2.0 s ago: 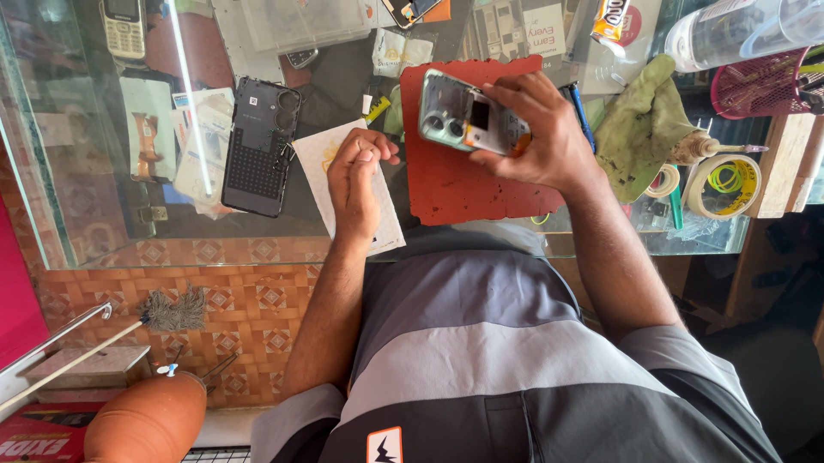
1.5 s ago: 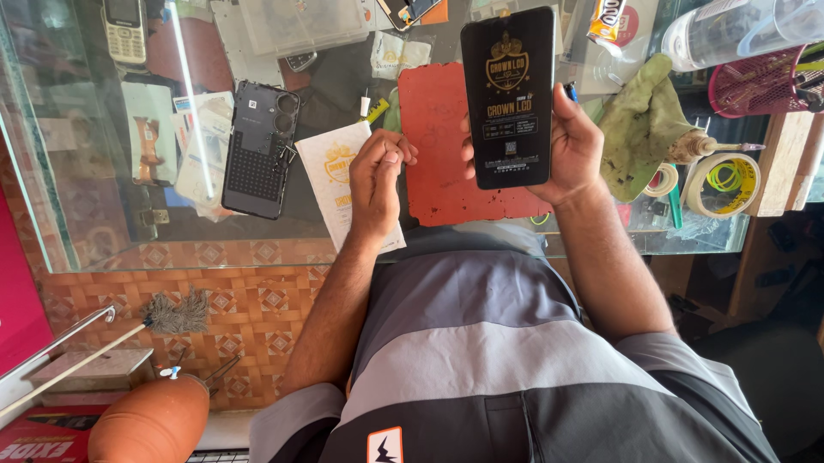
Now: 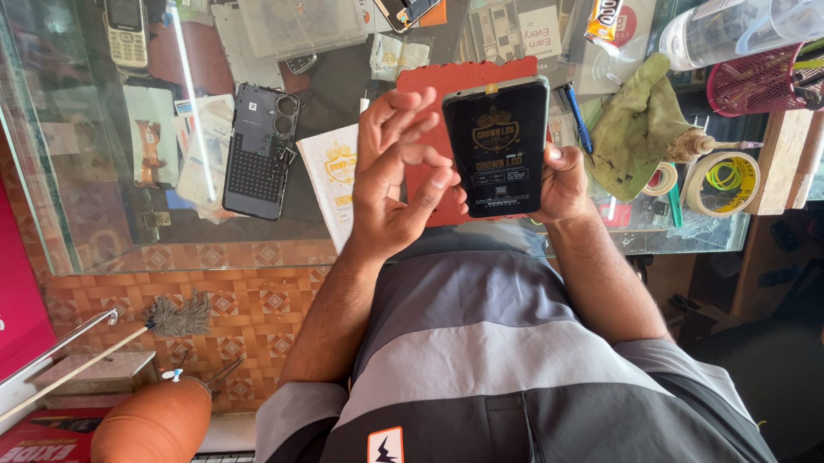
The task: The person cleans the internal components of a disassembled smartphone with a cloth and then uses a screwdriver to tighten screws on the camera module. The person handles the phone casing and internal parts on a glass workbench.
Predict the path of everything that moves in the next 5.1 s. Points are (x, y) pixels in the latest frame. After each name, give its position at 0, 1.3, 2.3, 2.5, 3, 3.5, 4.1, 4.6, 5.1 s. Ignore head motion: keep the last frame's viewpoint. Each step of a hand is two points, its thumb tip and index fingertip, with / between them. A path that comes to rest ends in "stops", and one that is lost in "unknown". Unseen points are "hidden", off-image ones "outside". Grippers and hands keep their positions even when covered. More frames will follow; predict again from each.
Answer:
opened smartphone: (498, 148) (463, 166) (465, 161) (468, 155) (483, 147) (470, 134) (482, 140) stops
blue screwdriver: (579, 122) (579, 122) (579, 122) (579, 122) (579, 122) (579, 122) (577, 104) (576, 93) (457, 124)
left hand: (446, 169)/(444, 168) (460, 168)/(456, 160) (460, 158)/(460, 153) (460, 154)/(459, 152) (405, 145)/(406, 141) (378, 148)/(380, 142) (403, 162)/(403, 156) (412, 163)/(411, 159) (416, 165)/(413, 161)
right hand: (553, 148)/(477, 134) (511, 166)/(464, 168) (521, 156)/(469, 167) (530, 141)/(465, 159) (544, 130)/(457, 139) (473, 184)/(480, 111) (531, 130)/(539, 91) (557, 103)/(569, 92) (473, 136)/(485, 117)

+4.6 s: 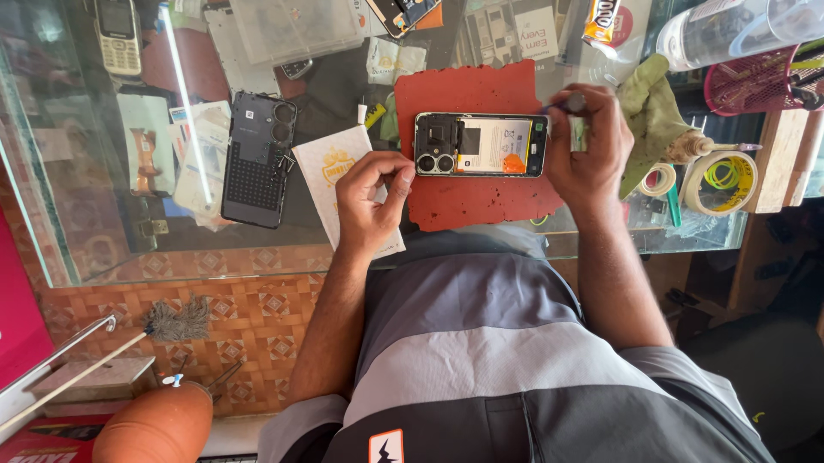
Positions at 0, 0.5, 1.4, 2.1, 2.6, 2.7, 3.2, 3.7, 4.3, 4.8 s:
blue screwdriver: (574, 105) (471, 137) (473, 144) (482, 155) (481, 166) (481, 167) (479, 145) (446, 144) (434, 146) (435, 148)
left hand: (411, 170)/(410, 166) (415, 172)/(412, 168) (424, 173)/(420, 169) (432, 176)/(423, 172) (438, 175)/(428, 173) (440, 174)/(430, 171) (460, 157)/(458, 147) (399, 173)/(424, 150) (395, 178)/(416, 152) (432, 182)/(407, 114)
right hand: (555, 109)/(567, 98) (471, 143)/(484, 125) (474, 148)/(484, 131) (486, 157)/(525, 132) (487, 171)/(528, 165) (486, 170)/(523, 162) (485, 153)/(506, 133) (452, 151)/(464, 135) (442, 151)/(453, 132) (429, 157)/(449, 135)

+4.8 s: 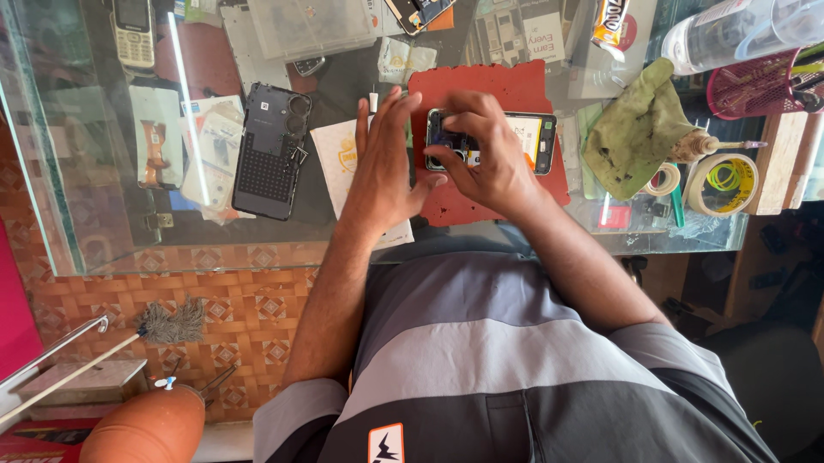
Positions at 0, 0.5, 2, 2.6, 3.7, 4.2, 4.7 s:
blue screwdriver: (449, 136) (451, 138) (447, 148) (463, 179) (598, 130) (593, 150) (587, 149)
white Crown LCD packet: (357, 181) (357, 181) (354, 178) (366, 147) (591, 119) stops
black phone back panel: (272, 150) (272, 150) (272, 150) (272, 150) (293, 153) (322, 151) (332, 145)
left hand: (440, 176)/(419, 105) (442, 184)/(431, 111) (361, 170)/(302, 130) (338, 114)/(337, 98) (276, 164)/(266, 141) (318, 154)/(311, 148) (333, 151)/(326, 155)
right hand: (439, 149)/(462, 125) (423, 157)/(452, 131) (432, 158)/(463, 138) (444, 184)/(442, 160) (580, 135)/(593, 121) (575, 150)/(582, 133) (575, 151)/(576, 133)

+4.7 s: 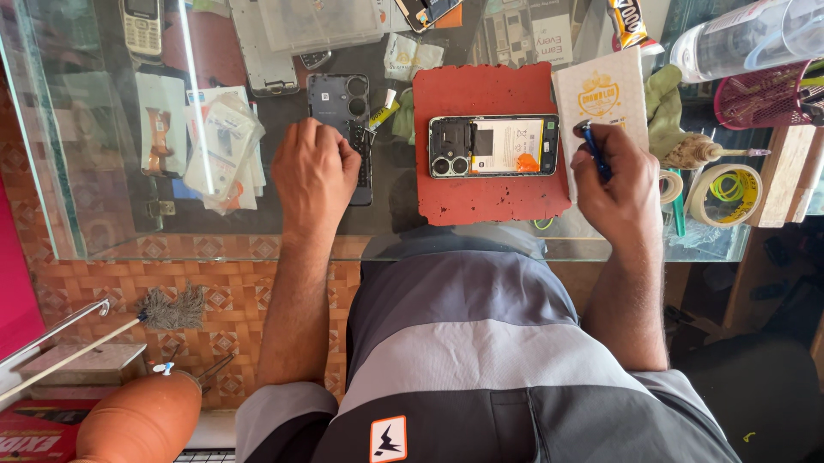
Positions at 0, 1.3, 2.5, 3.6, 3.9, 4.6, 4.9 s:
blue screwdriver: (596, 152) (513, 202) (487, 117) stops
left hand: (341, 144)/(334, 147) (460, 196)/(439, 184) (441, 144)/(456, 113) (480, 178)/(464, 132) stops
right hand: (584, 153)/(585, 135) (494, 208)/(555, 206) (490, 125)/(509, 108) (471, 115)/(504, 95) (467, 114)/(509, 95) (476, 112)/(507, 100) (472, 109)/(513, 98)

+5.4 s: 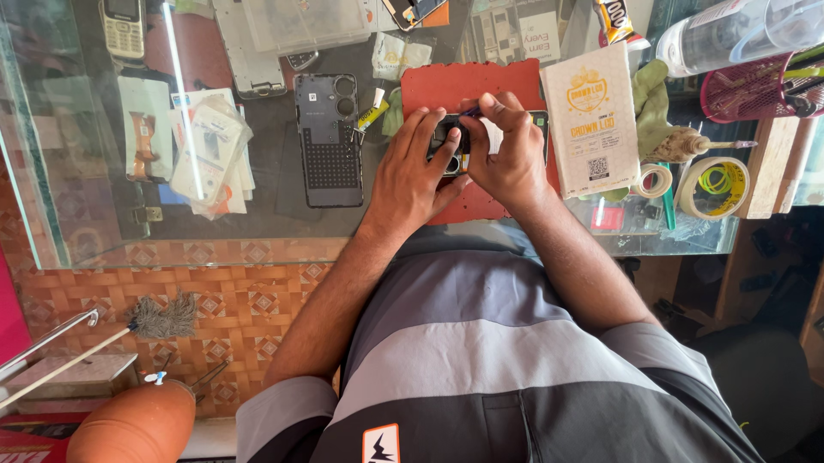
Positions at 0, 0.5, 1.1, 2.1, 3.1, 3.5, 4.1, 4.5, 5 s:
blue screwdriver: (472, 111) (533, 121) (536, 139) (535, 144) (519, 183) (511, 185) (489, 145) (483, 138) (487, 132)
left hand: (465, 177)/(454, 131) (353, 144)/(353, 132) (331, 142)/(326, 144) (334, 141)/(321, 141) (471, 187)/(454, 178) (467, 186)/(450, 177) (475, 161)/(461, 148) (442, 165)/(460, 148) (358, 148)/(376, 127)
right hand: (471, 114)/(487, 99) (515, 130)/(567, 115) (521, 146)/(574, 126) (523, 150)/(572, 131) (499, 193)/(568, 182) (492, 196)/(558, 189) (486, 153)/(513, 136) (484, 145)/(503, 129) (476, 132)/(507, 112)

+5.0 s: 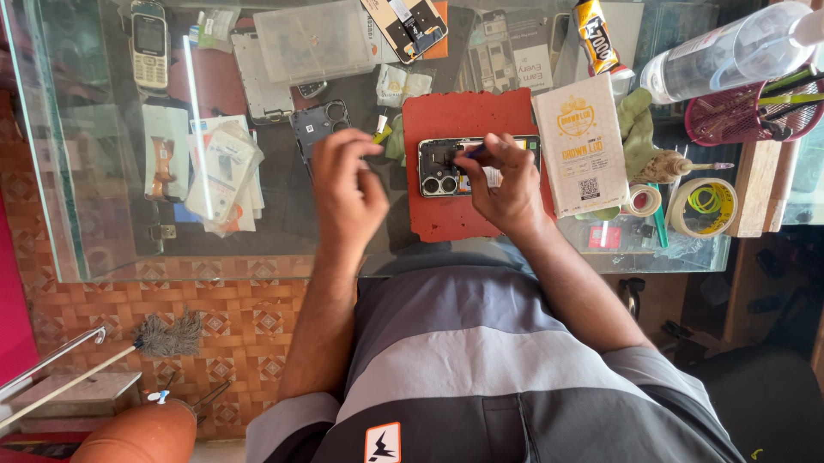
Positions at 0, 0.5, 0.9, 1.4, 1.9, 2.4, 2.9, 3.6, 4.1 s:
blue screwdriver: (474, 154) (462, 152) (467, 158) (470, 151) (481, 160) (470, 190) (451, 189) (434, 148) (432, 145)
left hand: (357, 169)/(373, 150) (330, 172)/(331, 164) (336, 160)/(330, 161) (343, 163)/(334, 159) (406, 181)/(384, 173) (435, 194)/(413, 187) (431, 189)/(411, 180) (410, 168)/(411, 135) (359, 162)/(360, 147)
right hand: (465, 155)/(490, 137) (458, 159)/(473, 140) (447, 164)/(483, 142) (453, 153)/(483, 131) (464, 170)/(507, 150) (451, 197)/(506, 184) (444, 201)/(469, 182) (444, 153)/(451, 137) (426, 148)/(449, 129)

